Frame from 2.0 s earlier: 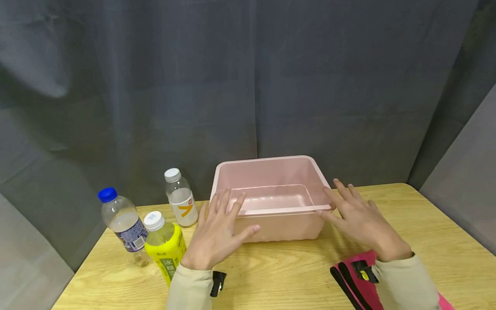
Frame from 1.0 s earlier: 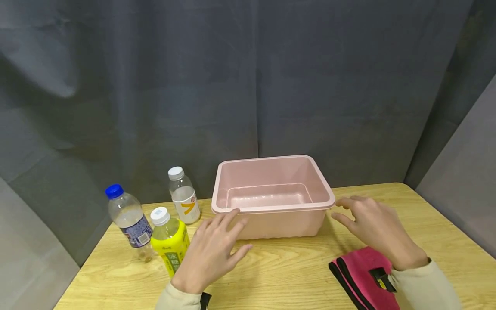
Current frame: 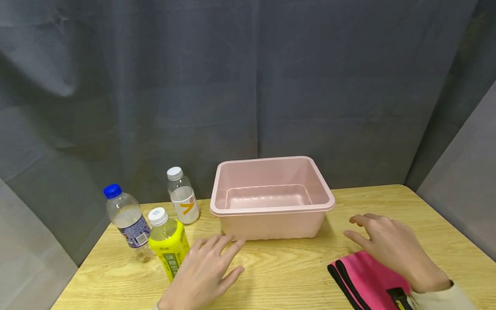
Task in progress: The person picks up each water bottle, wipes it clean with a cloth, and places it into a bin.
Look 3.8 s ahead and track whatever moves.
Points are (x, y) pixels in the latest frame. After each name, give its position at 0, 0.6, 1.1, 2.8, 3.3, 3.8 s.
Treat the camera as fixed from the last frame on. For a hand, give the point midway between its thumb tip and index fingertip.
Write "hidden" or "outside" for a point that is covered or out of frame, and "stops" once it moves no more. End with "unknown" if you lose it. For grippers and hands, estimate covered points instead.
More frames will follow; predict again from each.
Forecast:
pink cloth with black trim: (372, 282) (372, 282) (372, 282) (373, 277) (367, 268) (360, 252)
left hand: (251, 251) (233, 235) (191, 214) (182, 213) (186, 212) (189, 212)
right hand: (352, 227) (356, 226) (359, 226) (390, 262) (375, 240) (366, 230)

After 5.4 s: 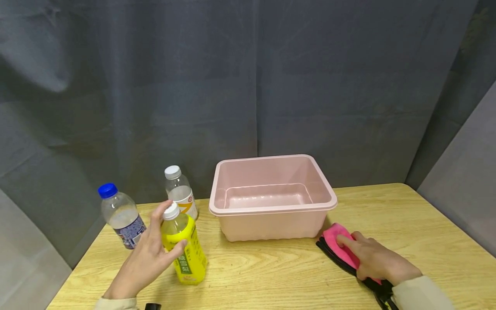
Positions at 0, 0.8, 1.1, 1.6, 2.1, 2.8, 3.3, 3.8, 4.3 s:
yellow-labeled bottle with white cap: (184, 247) (193, 249) (198, 249) (203, 253) (203, 252) (204, 249) (202, 248) (204, 254) (203, 249)
pink cloth with black trim: hidden (322, 255) (280, 238) (226, 229) (228, 234) (234, 270) (229, 240) (223, 228) (230, 251)
left hand: (187, 219) (198, 221) (204, 221) (208, 223) (209, 222) (211, 221) (209, 222) (207, 225) (206, 226)

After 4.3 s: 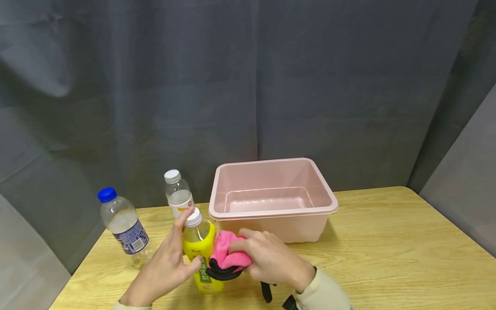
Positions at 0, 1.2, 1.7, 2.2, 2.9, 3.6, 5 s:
pink cloth with black trim: (229, 255) (224, 231) (224, 235) (233, 273) (230, 248) (224, 232) (228, 226)
right hand: (243, 257) (231, 232) (233, 239) (248, 274) (239, 246) (234, 240) (234, 231)

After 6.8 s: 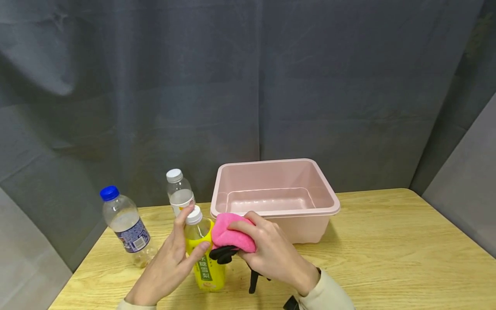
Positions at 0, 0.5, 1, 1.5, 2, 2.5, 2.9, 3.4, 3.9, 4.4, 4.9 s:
pink cloth with black trim: (233, 236) (250, 223) (251, 209) (231, 223) (231, 230) (234, 240) (238, 275) (238, 272) (235, 238) (230, 229) (233, 258)
right hand: (239, 239) (257, 225) (260, 212) (240, 227) (242, 239) (245, 250) (254, 275) (254, 271) (243, 238) (237, 232) (246, 261)

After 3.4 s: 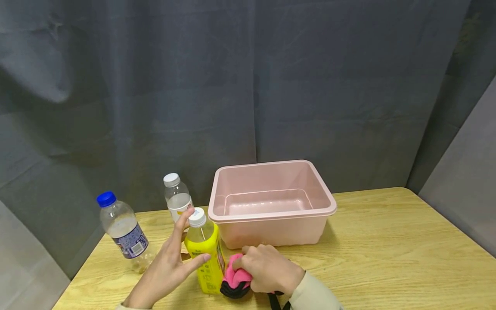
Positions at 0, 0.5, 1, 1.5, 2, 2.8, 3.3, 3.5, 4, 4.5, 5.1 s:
pink cloth with black trim: (237, 275) (233, 240) (228, 232) (231, 261) (236, 276) (229, 227) (225, 234) (231, 242) (237, 281) (233, 256) (229, 226)
right hand: (253, 273) (240, 240) (234, 235) (245, 264) (252, 277) (237, 231) (235, 241) (240, 251) (254, 281) (245, 253) (237, 229)

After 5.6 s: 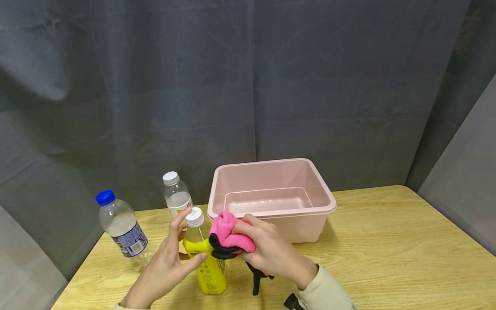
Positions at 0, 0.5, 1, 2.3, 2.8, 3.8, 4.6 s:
pink cloth with black trim: (232, 236) (236, 273) (232, 252) hidden (235, 262) (244, 218) (231, 223)
right hand: (240, 246) (252, 274) (245, 251) unknown

